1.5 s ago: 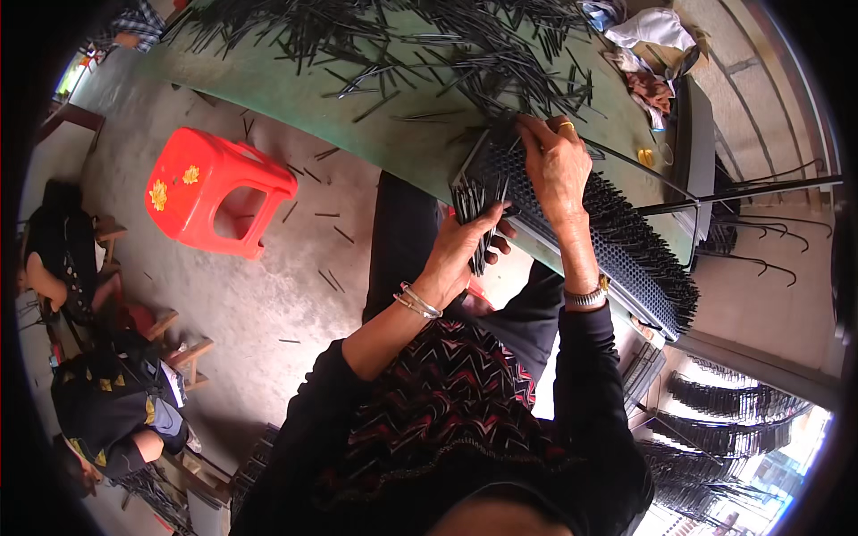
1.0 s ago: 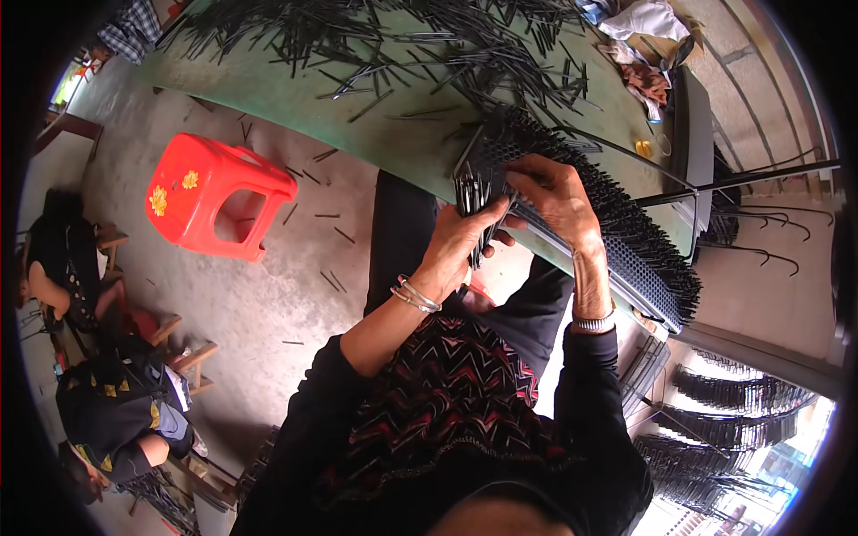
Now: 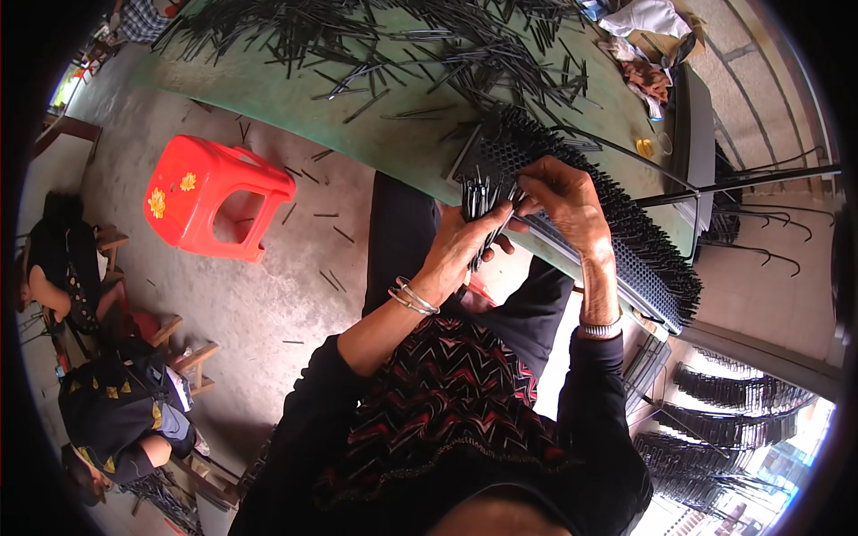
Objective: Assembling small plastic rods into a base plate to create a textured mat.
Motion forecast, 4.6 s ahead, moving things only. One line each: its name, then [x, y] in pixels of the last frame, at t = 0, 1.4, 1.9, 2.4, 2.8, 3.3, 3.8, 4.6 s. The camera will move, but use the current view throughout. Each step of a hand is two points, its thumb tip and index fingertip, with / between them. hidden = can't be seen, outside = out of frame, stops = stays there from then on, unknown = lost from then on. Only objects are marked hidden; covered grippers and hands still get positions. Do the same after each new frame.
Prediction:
bundle of black plastic rods: [479, 210] [469, 213] [476, 212] [489, 219] [499, 221] [488, 213] [467, 207] [484, 211]
left hand: [508, 203]/[514, 210] [491, 209]/[504, 213] [497, 200]/[508, 211] [517, 216]/[524, 227] [523, 222]/[530, 228] [517, 212]/[515, 223] [492, 192]/[500, 204] [504, 207]/[515, 205]
right hand: [524, 181]/[518, 179] [554, 124]/[552, 122] [529, 130]/[531, 116] [521, 194]/[516, 190] [533, 200]/[527, 201] [535, 195]/[528, 196] [582, 172]/[579, 168] [554, 145]/[558, 129]

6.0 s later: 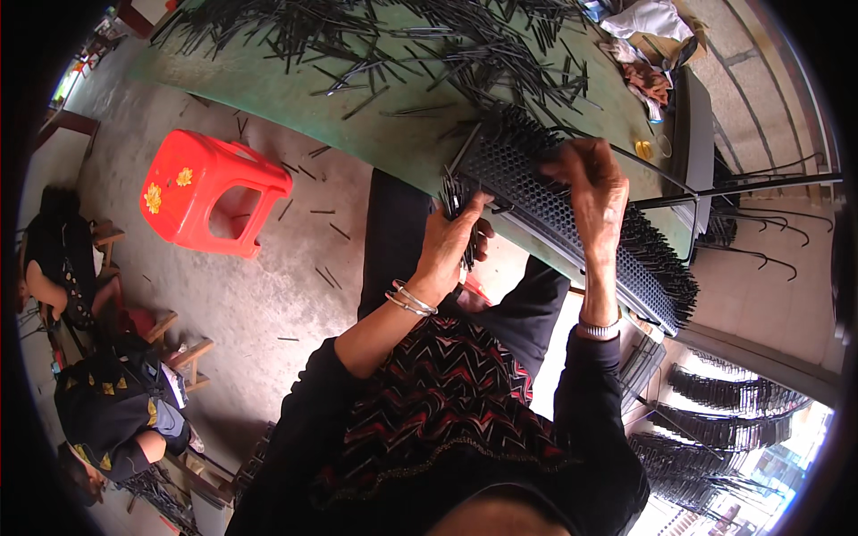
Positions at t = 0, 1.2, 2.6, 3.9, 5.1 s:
bundle of black plastic rods: [460, 206] [478, 208] [487, 213] [485, 214] [494, 209]
left hand: [482, 198]/[487, 208] [507, 205]/[512, 210] [507, 206]/[516, 212] [509, 209]/[519, 216] [522, 212]/[528, 218]
right hand: [556, 153]/[553, 150] [517, 183]/[515, 177] [549, 146]/[548, 135] [539, 148]/[541, 139] [533, 191]/[528, 181]

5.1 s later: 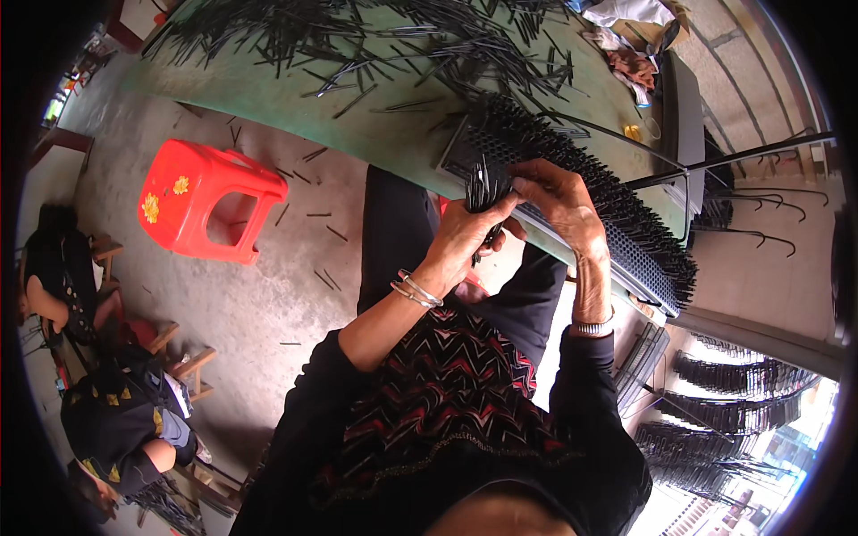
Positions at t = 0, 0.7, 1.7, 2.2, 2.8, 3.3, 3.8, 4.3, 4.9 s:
bundle of black plastic rods: [485, 196] [456, 196] [380, 113] [447, 178] [466, 200] [473, 208] [444, 189] stops
few black plastic rods: hidden [523, 201] [554, 143] [541, 135] [542, 138] hidden hidden hidden hidden
left hand: [513, 197]/[519, 203] [473, 177]/[487, 200] [401, 105]/[410, 115] [466, 173]/[479, 182] [488, 205]/[493, 215] [499, 208]/[508, 218] [466, 183]/[481, 195] [463, 189]/[475, 199] [461, 193]/[471, 201]
right hand: [522, 175]/[517, 166] [554, 180]/[547, 175] [565, 141]/[567, 136] [544, 137]/[545, 127] [543, 141]/[546, 133] [513, 187]/[508, 179] [539, 143]/[535, 138] [520, 110]/[521, 104] [500, 112]/[503, 107]

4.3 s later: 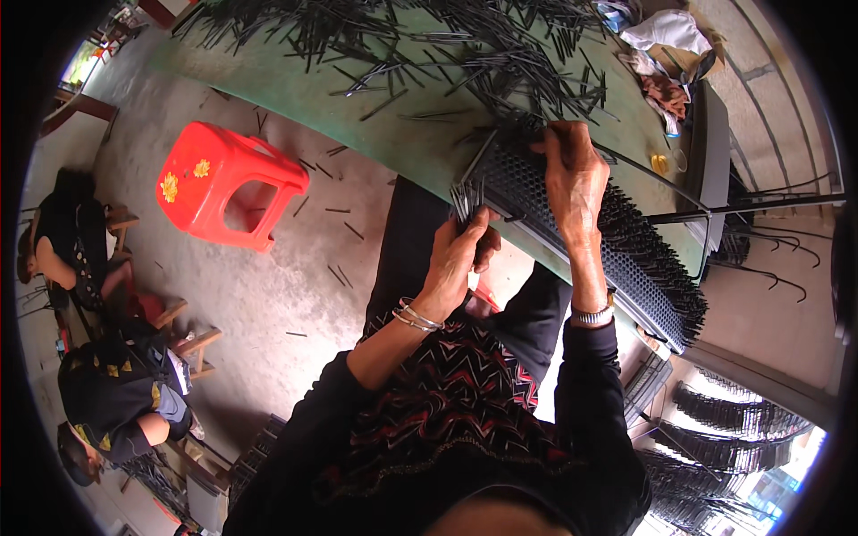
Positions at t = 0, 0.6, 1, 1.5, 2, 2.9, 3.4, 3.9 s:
bundle of black plastic rods: [465, 208] [469, 208] [469, 213] [479, 220] [463, 211] [478, 217] [474, 225] [519, 224]
left hand: [485, 209]/[496, 219] [482, 212]/[491, 220] [485, 214]/[493, 220] [505, 219]/[503, 228] [485, 208]/[492, 215] [491, 220]/[505, 225] [485, 220]/[496, 225] [541, 227]/[542, 246]
right hand: [550, 133]/[552, 128] [530, 134]/[534, 128] [527, 142]/[528, 127] [517, 203]/[514, 196] [580, 170]/[576, 163] [550, 147]/[552, 140] [520, 154]/[526, 152] [553, 218]/[547, 205]

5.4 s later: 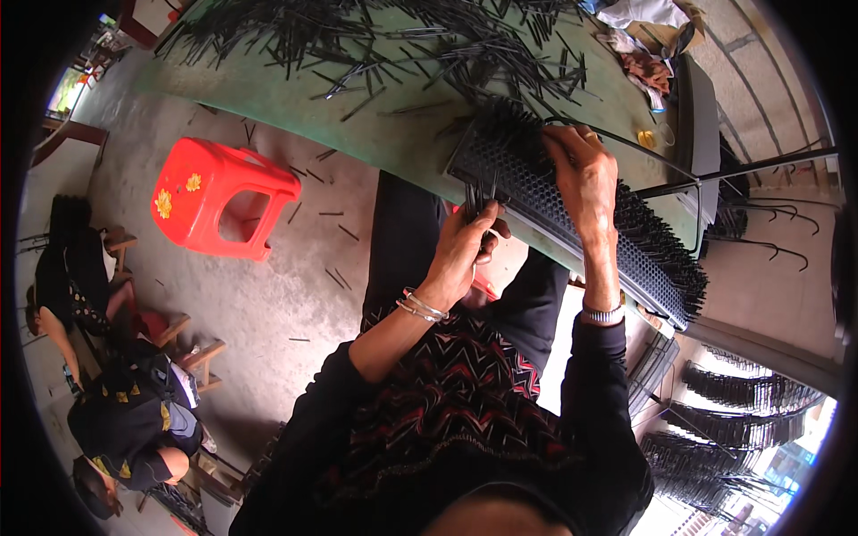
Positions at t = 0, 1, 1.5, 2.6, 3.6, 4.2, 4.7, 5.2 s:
bundle of black plastic rods: [477, 208] [485, 208] [476, 208] [486, 218] [452, 202] [449, 207] [450, 205] [464, 211]
left hand: [493, 203]/[498, 215] [502, 212]/[506, 226] [490, 206]/[503, 214] [496, 215]/[512, 233] [461, 200]/[483, 210] [463, 201]/[475, 209] [464, 199]/[477, 205] [479, 208]/[492, 216]
right hand: [551, 140]/[547, 129] [528, 194]/[523, 189] [576, 155]/[577, 146] [513, 191]/[505, 185] [528, 123]/[526, 115] [504, 128]/[503, 118] [486, 167]/[488, 150] [495, 189]/[489, 185]

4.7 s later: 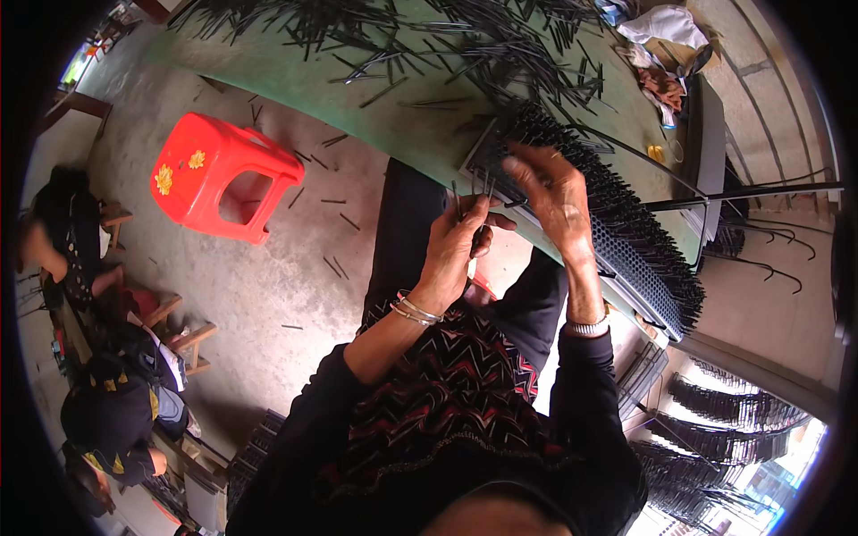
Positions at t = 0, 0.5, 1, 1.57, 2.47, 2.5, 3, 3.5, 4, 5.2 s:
bundle of black plastic rods: [471, 201] [484, 208] [466, 190] [481, 201] [495, 226] [495, 227] hidden hidden hidden hidden
few black plastic rods: hidden [507, 199] [512, 201] [551, 144] [543, 135] [543, 136] hidden hidden hidden hidden
few black plastic rods: hidden hidden hidden hidden hidden hidden [521, 234] [566, 193] hidden hidden
left hand: [485, 196]/[497, 204] [500, 208]/[510, 216] [473, 177]/[489, 187] [482, 194]/[506, 212] [501, 226]/[523, 240] [502, 226]/[524, 242] [521, 230]/[545, 259] [495, 210]/[521, 235] [460, 195]/[472, 206] [506, 93]/[521, 54]
right hand: [511, 167]/[513, 151] [516, 190]/[511, 186] [541, 173]/[536, 173] [569, 138]/[568, 133] [539, 138]/[541, 129] [543, 138]/[544, 129] [525, 218]/[516, 206] [577, 180]/[572, 176] [579, 155]/[577, 145] [543, 161]/[546, 150]

